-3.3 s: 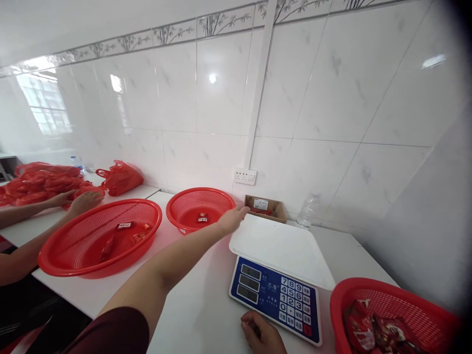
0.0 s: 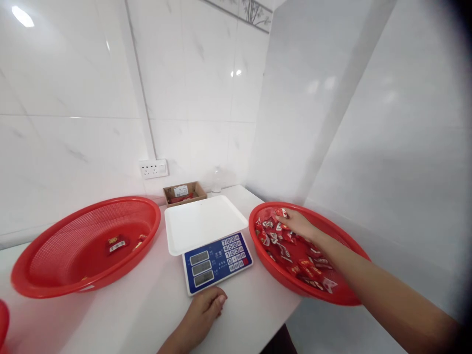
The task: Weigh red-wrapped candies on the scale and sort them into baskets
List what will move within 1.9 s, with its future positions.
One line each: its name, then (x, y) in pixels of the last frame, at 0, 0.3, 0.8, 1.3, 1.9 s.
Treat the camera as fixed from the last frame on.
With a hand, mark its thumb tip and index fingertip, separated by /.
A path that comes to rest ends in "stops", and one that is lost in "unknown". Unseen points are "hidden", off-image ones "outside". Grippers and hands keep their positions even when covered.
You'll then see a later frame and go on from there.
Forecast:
orange-red candy packet: hidden hidden (184, 224) (184, 224) (192, 230)
dark red candy packet with white label: hidden (235, 211) (191, 215) stops
red and black candy packet: hidden (243, 216) (209, 225) hidden hidden
small red candy packet: (282, 213) (242, 198) (211, 202) (211, 208) (212, 218)
right hand: (275, 216)/(274, 216) (235, 200)/(233, 199) (204, 205)/(205, 204) (192, 221)/(192, 213) (192, 233)/(185, 224)

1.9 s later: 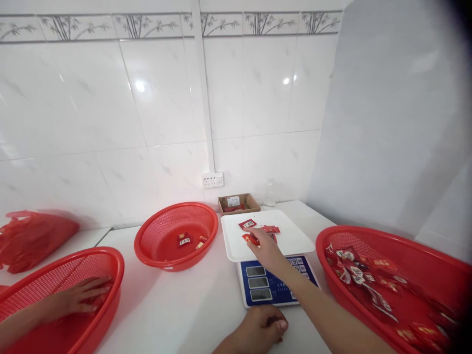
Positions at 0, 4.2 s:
orange-red candy packet: (250, 239) (280, 311)
left hand: (287, 323)/(287, 330) (276, 300)/(273, 321)
right hand: (250, 241)/(243, 232) (278, 313)/(274, 327)

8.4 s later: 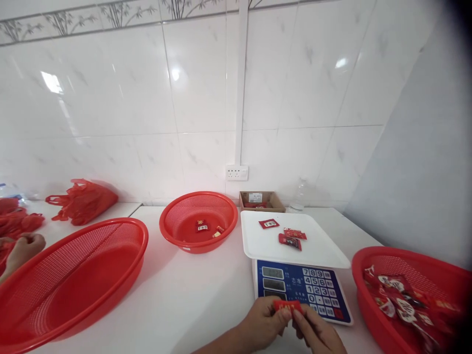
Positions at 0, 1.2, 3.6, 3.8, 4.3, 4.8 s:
orange-red candy packet: (287, 307) (270, 244) stops
small red and yellow candy packet: hidden hidden hidden (452, 331) (336, 249) (291, 240)
left hand: (291, 312)/(289, 327) (300, 337)/(299, 343) (306, 335)/(296, 343) (307, 336)/(297, 344) (302, 339)/(298, 345) (303, 343)/(300, 345)

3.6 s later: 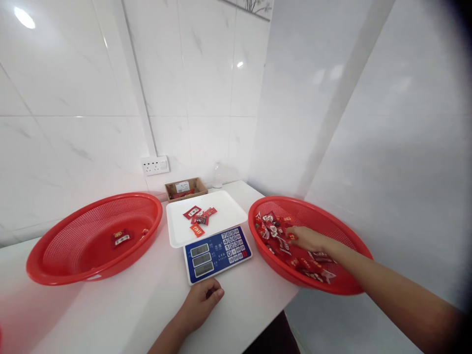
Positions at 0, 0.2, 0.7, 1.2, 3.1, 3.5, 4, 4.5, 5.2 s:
small red and yellow candy packet: hidden (287, 234) (236, 213) (211, 218) stops
large red and white candy packet: hidden hidden hidden hidden hidden hidden (271, 233) (242, 213) (196, 222)
right hand: (291, 241)/(287, 241) (286, 238)/(283, 239) (232, 218)/(231, 215) (204, 224)/(204, 210) (283, 226)/(281, 220) (272, 232)/(271, 229) (271, 236)/(273, 236) (235, 215)/(237, 219) (189, 231)/(186, 218)

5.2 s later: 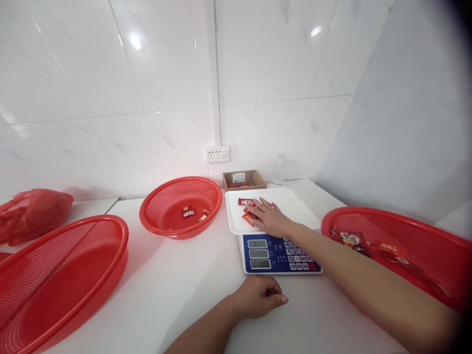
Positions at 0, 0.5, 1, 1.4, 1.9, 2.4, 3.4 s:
round red plastic basket: (60, 280) (60, 280) (60, 280) (60, 280) (60, 280) (60, 280) (102, 231)
left hand: (286, 299)/(284, 300) (286, 300)/(284, 299) (287, 301)/(283, 299) (286, 300)/(284, 302) (279, 282)/(278, 287) (199, 233)/(195, 222) (122, 265)/(125, 243)
right hand: (249, 220)/(246, 206) (240, 217)/(239, 205) (268, 224)/(257, 213) (282, 280)/(274, 283) (281, 282)/(274, 289) (280, 286)/(275, 293) (276, 291)/(272, 292)

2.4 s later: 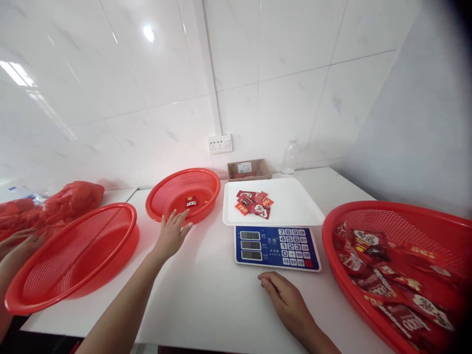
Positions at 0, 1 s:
round red plastic basket: (75, 254) (106, 217)
left hand: (190, 223)/(189, 212) (130, 244)/(134, 227)

